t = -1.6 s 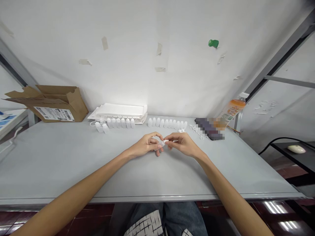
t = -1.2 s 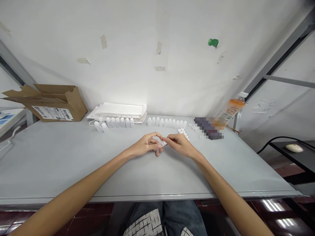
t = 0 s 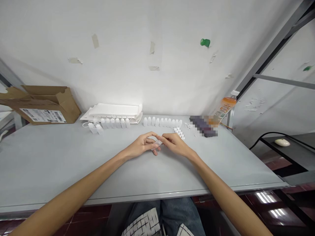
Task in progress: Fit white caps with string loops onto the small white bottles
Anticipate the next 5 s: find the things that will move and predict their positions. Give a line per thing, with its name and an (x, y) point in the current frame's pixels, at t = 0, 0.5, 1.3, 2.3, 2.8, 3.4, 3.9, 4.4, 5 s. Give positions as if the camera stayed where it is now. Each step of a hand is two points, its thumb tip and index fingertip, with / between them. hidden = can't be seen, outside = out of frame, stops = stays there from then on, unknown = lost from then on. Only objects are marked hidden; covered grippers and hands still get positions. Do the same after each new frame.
left hand: (160, 145)/(160, 141) (160, 146)/(161, 141) (159, 147)/(162, 143) (157, 147)/(160, 143) (156, 145)/(159, 141) (157, 144)/(161, 140) (157, 143)/(159, 143) (156, 143)/(153, 149) (156, 142)/(156, 145)
right hand: (159, 138)/(166, 147) (158, 139)/(168, 149) (157, 142)/(164, 148) (158, 142)/(162, 147) (159, 138)/(167, 146) (159, 138)/(160, 142) (159, 138)/(161, 143) (158, 138)/(167, 146) (159, 137)/(168, 145)

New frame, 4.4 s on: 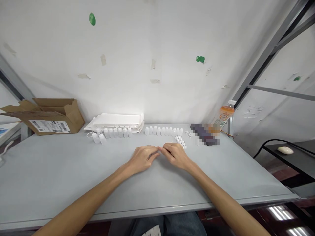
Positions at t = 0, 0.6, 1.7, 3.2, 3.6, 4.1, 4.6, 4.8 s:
small white plastic bottle: (155, 153) (155, 152) hidden (116, 146) (140, 148) (154, 145) (153, 148) (153, 148)
white cap with string loop: hidden hidden hidden (117, 142) (144, 144) (157, 142) (157, 146) (157, 146)
left hand: (158, 152)/(155, 158) (158, 152)/(158, 154) (156, 150)/(157, 151) (121, 147)/(119, 151) (141, 152)/(141, 151) (154, 146)/(157, 149) (156, 146)/(156, 151) (156, 146)/(155, 152)
right hand: (160, 147)/(169, 156) (161, 147)/(170, 155) (160, 146)/(169, 155) (167, 141)/(172, 152) (163, 144)/(160, 140) (166, 140)/(165, 141) (165, 142)/(164, 143) (164, 143)/(162, 144)

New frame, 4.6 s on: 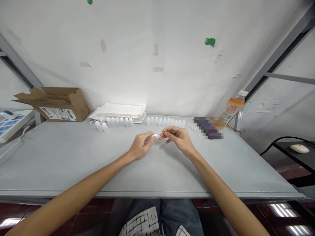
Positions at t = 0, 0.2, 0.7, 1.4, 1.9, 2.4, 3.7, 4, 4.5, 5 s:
small white plastic bottle: (153, 138) (152, 138) (153, 138) (152, 138) (152, 138) (153, 139) (111, 137) (113, 136) (112, 134) (111, 129)
white cap with string loop: (157, 136) (156, 136) (157, 136) (156, 136) (156, 136) (156, 137) (114, 135) (113, 133) (111, 130) (109, 125)
left hand: (156, 137)/(155, 141) (155, 136)/(154, 142) (156, 137)/(154, 143) (156, 138)/(156, 141) (156, 138)/(156, 142) (156, 138)/(155, 143) (118, 138)/(114, 139) (119, 137)/(113, 140) (119, 137)/(108, 143) (117, 134)/(106, 142)
right hand: (164, 132)/(163, 133) (163, 133)/(162, 134) (162, 133)/(161, 135) (162, 133)/(161, 135) (162, 133)/(161, 135) (161, 134)/(160, 136) (172, 126)/(169, 132) (172, 127)/(169, 134) (170, 129)/(169, 135) (170, 129)/(168, 136)

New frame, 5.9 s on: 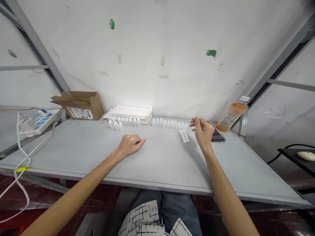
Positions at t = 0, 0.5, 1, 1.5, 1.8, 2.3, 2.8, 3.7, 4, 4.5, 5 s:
small white plastic bottle: (154, 123) (154, 123) (154, 121) (152, 123) (160, 130) (162, 130) (166, 133) stops
white cap with string loop: hidden hidden hidden hidden (201, 136) (193, 129) (173, 135) stops
left hand: (145, 139)/(136, 146) (156, 124)/(157, 116) (154, 124)/(155, 116) (154, 125)/(155, 122) (163, 134)/(162, 132) (166, 133)/(163, 137) (170, 137)/(164, 141) (172, 140)/(166, 144) (170, 137)/(171, 137) (171, 139)/(170, 133) (171, 139)/(170, 136)
right hand: (197, 118)/(191, 121) (195, 124)/(193, 126) (206, 125)/(204, 127) (203, 133)/(202, 134) (201, 138)/(201, 138) (194, 128)/(195, 129) (176, 132)/(176, 132) (171, 134)/(170, 135) stops

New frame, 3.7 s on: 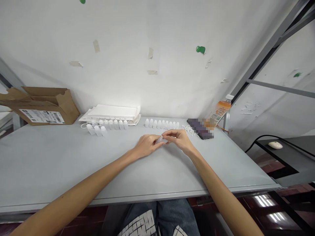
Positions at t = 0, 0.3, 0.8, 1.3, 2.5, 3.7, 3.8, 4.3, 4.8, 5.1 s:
left hand: (165, 142)/(158, 146) (163, 139)/(163, 139) (164, 141)/(162, 134) (164, 142)/(162, 137) (166, 146)/(163, 143) (160, 142)/(162, 141) (160, 142)/(162, 140) (159, 140)/(163, 136) stops

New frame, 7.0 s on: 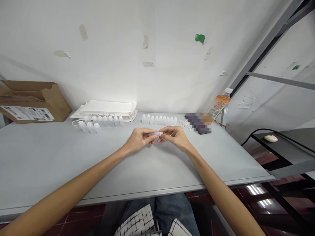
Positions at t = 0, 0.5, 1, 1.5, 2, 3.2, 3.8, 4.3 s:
left hand: (159, 137)/(161, 134) (157, 137)/(160, 132) (153, 135)/(161, 133) (157, 133)/(159, 127) (158, 135)/(159, 130) stops
right hand: (159, 135)/(157, 134) (158, 134)/(158, 134) (160, 132)/(159, 133) (161, 131)/(160, 129) (161, 133)/(157, 133) (160, 133)/(157, 131) (162, 131)/(158, 128) (161, 132)/(158, 131)

